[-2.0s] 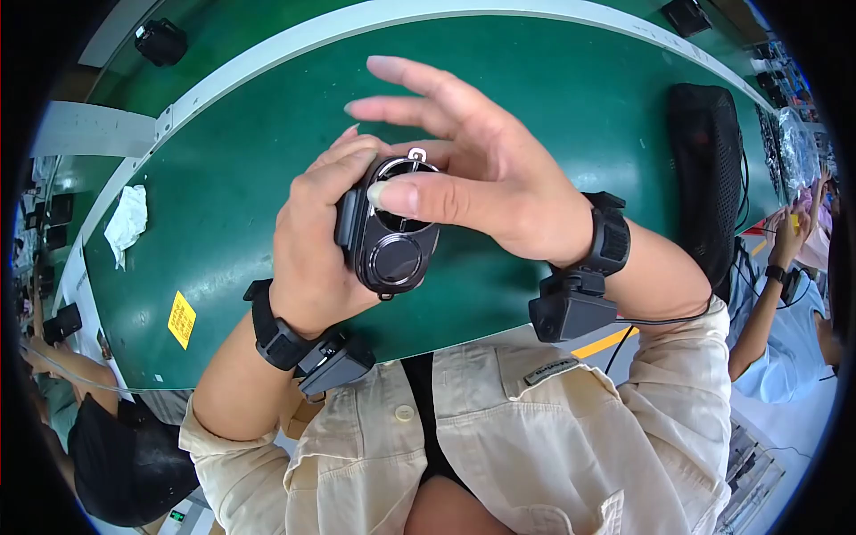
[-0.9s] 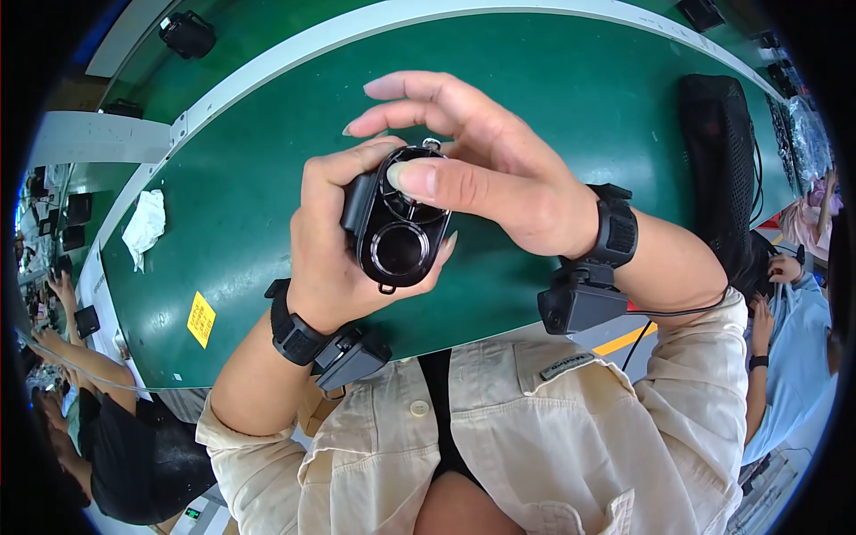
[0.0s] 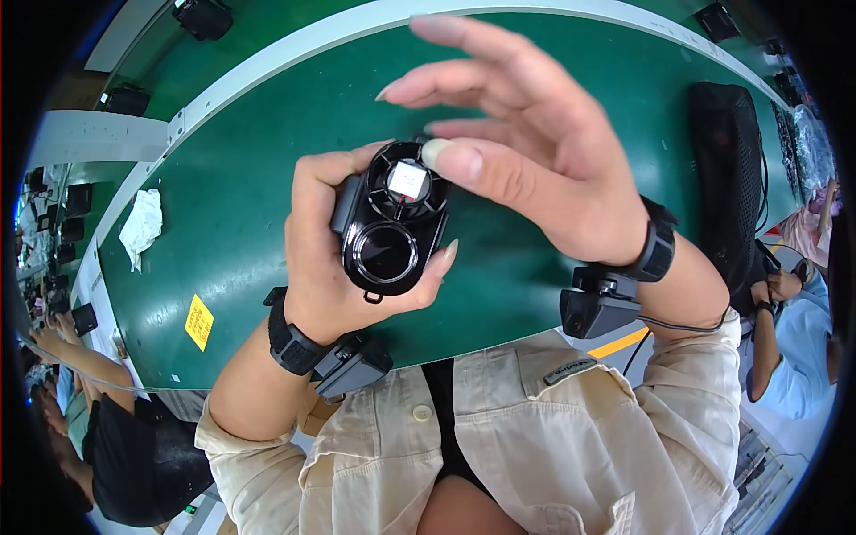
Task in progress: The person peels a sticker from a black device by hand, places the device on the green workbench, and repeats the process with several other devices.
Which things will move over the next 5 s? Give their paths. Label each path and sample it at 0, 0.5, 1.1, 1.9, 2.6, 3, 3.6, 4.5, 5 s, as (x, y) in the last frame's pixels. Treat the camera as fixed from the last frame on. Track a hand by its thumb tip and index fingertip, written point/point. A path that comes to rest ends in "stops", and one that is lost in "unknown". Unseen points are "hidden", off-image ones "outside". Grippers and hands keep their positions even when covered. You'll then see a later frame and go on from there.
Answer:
black device with round top rings: (393, 218) (402, 231) (409, 236) (427, 232) (425, 223) (432, 233) (433, 263) (421, 220) (433, 237)
left hand: (447, 257)/(372, 154) (452, 267)/(385, 164) (461, 268)/(397, 168) (455, 275)/(418, 169) (425, 214)/(372, 157) (452, 249)/(384, 162) (457, 325)/(429, 209) (420, 220)/(362, 158) (457, 254)/(392, 166)
right hand: (442, 162)/(423, 35) (466, 217)/(384, 115) (478, 222)/(404, 129) (476, 242)/(406, 214) (481, 224)/(476, 69) (480, 235)/(487, 57) (486, 235)/(496, 64) (472, 215)/(472, 82) (488, 215)/(515, 81)

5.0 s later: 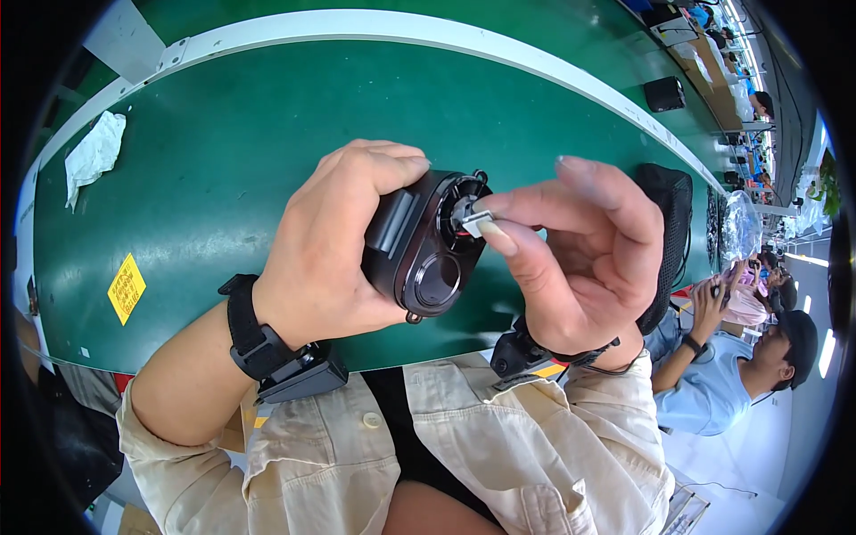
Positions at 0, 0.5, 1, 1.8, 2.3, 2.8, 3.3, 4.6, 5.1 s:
black device with round top rings: (428, 243) (431, 249) (434, 269) (415, 245) (401, 238) (405, 238) (405, 236) (371, 225) (354, 228)
left hand: (435, 265)/(421, 169) (439, 274)/(428, 179) (435, 327)/(441, 218) (430, 292)/(423, 185) (425, 273)/(410, 172) (420, 276)/(410, 171) (421, 265)/(412, 167) (415, 244)/(399, 135) (426, 247)/(404, 157)
right hand: (497, 233)/(572, 143) (496, 242)/(556, 139) (538, 251)/(549, 114) (485, 222)/(515, 128) (474, 213)/(470, 172) (480, 222)/(492, 107) (466, 214)/(476, 193) (410, 234)/(303, 126) (407, 230)/(315, 112)

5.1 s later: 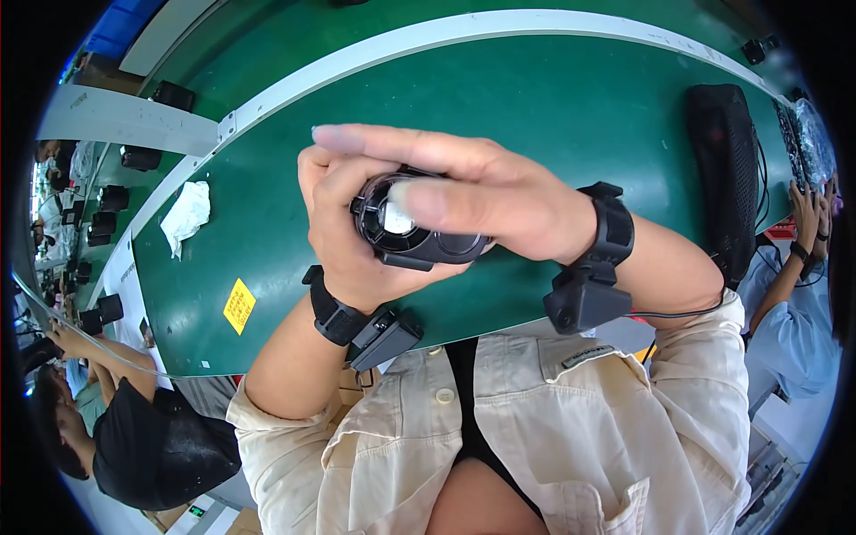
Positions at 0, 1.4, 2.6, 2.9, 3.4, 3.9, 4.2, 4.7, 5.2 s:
black device with round top rings: (419, 221) (425, 200) (381, 10) outside stops
black device with round top rings: hidden hidden outside outside outside outside outside (428, 212) (417, 195)
crumpled white cloth: (186, 215) (186, 215) (186, 215) (178, 232) (193, 288) stops
left hand: (472, 222)/(402, 154) (477, 240)/(411, 155) (395, 134)/(282, 112) (419, 164)/(303, 136) (384, 176)/(292, 150) (387, 161)/(311, 129) (422, 170)/(339, 104) (472, 280)/(452, 147) (475, 236)/(431, 152)
right hand: (403, 208)/(328, 146) (427, 290)/(359, 110) (238, 48)/(219, 14) (216, 213)/(209, 203) (209, 217)/(189, 213) outside outside (469, 215)/(365, 141) (447, 180)/(463, 165)

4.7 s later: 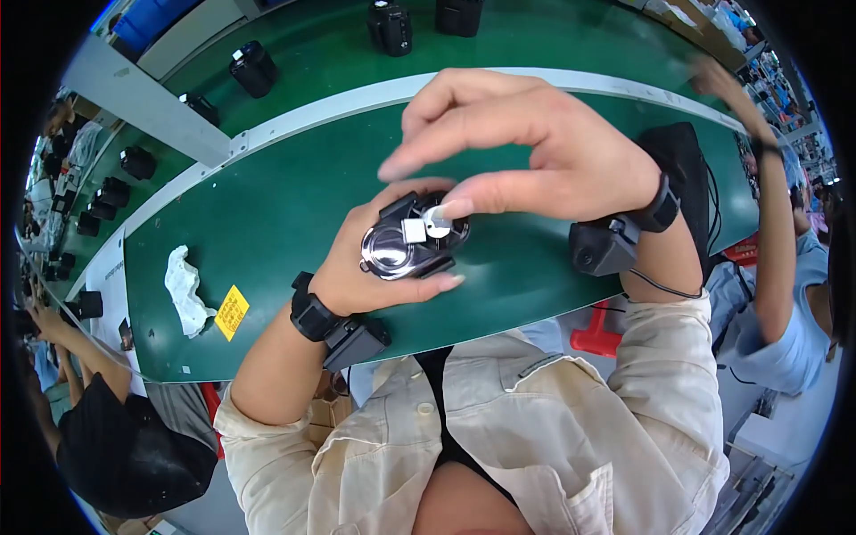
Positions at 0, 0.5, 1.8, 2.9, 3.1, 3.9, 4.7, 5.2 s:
black device with round top rings: (391, 28) (391, 28) (391, 28) (635, 53) (642, 54) (673, 63) stops
black device with round top rings: (415, 237) (406, 222) (419, 196) (382, 191) (406, 182) (403, 198) (392, 189) (395, 198)
left hand: (452, 289)/(440, 181) (455, 255)/(423, 184) (452, 224)/(404, 175) (430, 215)/(377, 168) (450, 219)/(389, 162) (454, 224)/(375, 165) (449, 217)/(372, 166) (451, 236)/(384, 153)
right hand: (456, 222)/(390, 160) (439, 200)/(451, 189) (424, 108)/(423, 78) (629, 34)/(650, 10) outside (418, 178)/(415, 162) (403, 151)/(367, 157) (395, 174)/(364, 180)

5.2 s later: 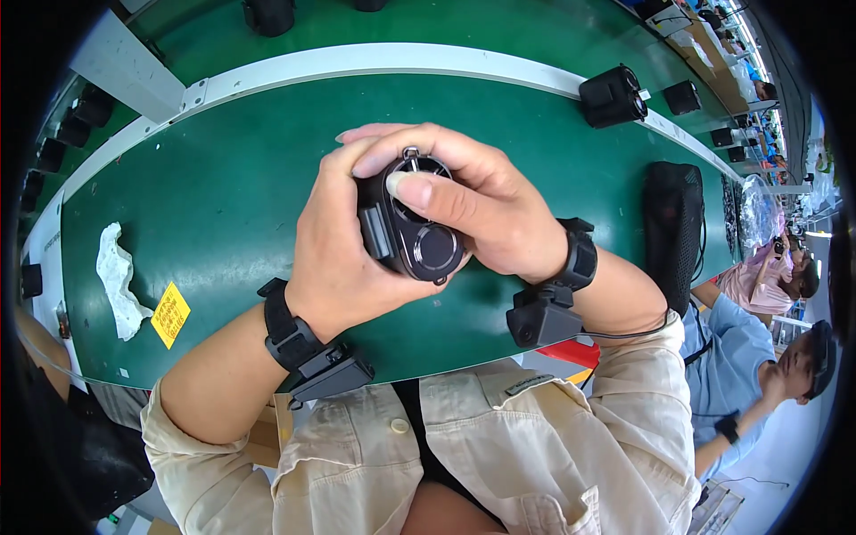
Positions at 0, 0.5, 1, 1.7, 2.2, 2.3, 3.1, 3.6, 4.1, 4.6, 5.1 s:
black device with round top rings: (412, 218) (416, 218) (477, 48) (587, 22) stops
black device with round top rings: (611, 96) (611, 96) (611, 96) (613, 98) (442, 242) (428, 218) (432, 242) (401, 206) (402, 207) (396, 213) (405, 220)
left hand: (447, 253)/(389, 139) (450, 260)/(398, 146) (437, 236)/(365, 118) (431, 225)/(365, 118) (451, 286)/(459, 147) (456, 276)/(436, 138) (455, 273)/(433, 149) (428, 228)/(385, 136) (413, 210)/(387, 132) (408, 221)/(391, 138) (444, 242)/(404, 152)
right hand: (411, 179)/(359, 174) (411, 174)/(364, 171) (483, 21)/(453, 12) (597, 54)/(649, 29) (474, 278)/(427, 134) (477, 270)/(445, 145) (502, 231)/(505, 207) (453, 181)/(461, 175) (476, 192)/(480, 166) (464, 204)/(471, 177) (465, 194)/(432, 119)

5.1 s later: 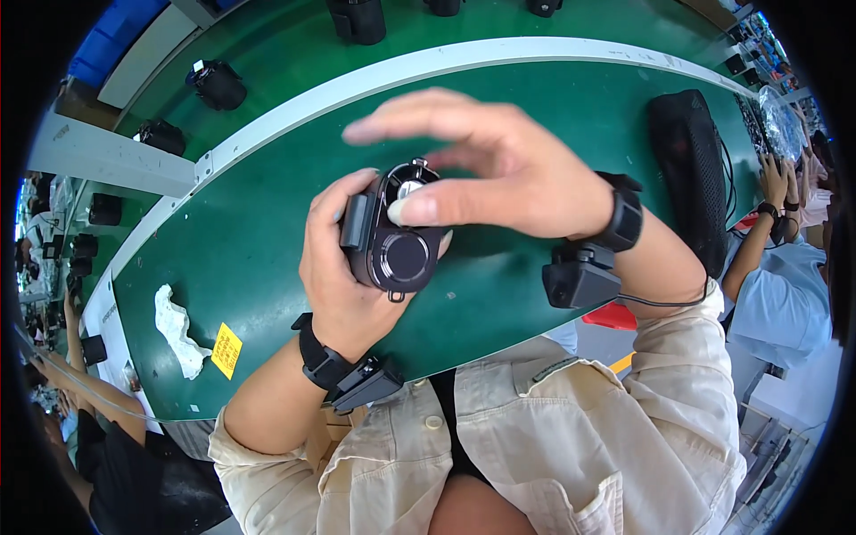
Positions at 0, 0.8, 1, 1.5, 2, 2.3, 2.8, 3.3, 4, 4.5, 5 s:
black device with round top rings: (397, 229) (391, 223) (380, 220) (631, 1) (629, 5) (628, 8) (628, 8) (628, 8) (628, 8) hidden hidden
black device with round top rings: (444, 7) (444, 7) (444, 7) (444, 7) (444, 7) outside (422, 237) (393, 241) (372, 206) (369, 192) (341, 187)
left hand: (436, 239)/(364, 174) (442, 240)/(355, 165) (437, 247)/(350, 170) (428, 231)/(344, 152) (409, 229)/(338, 158) (413, 225)/(342, 157) (446, 299)/(401, 154) (436, 263)/(368, 172) (389, 212)/(316, 161) (366, 191)/(307, 148) (376, 195)/(297, 153)
right hand: (409, 196)/(370, 140) (395, 186)/(343, 177) (385, 179)/(342, 172) outside outside outside (465, 266)/(330, 211) (411, 286)/(401, 241) (391, 191)/(378, 166) (411, 184)/(394, 158) (387, 165)/(372, 113)

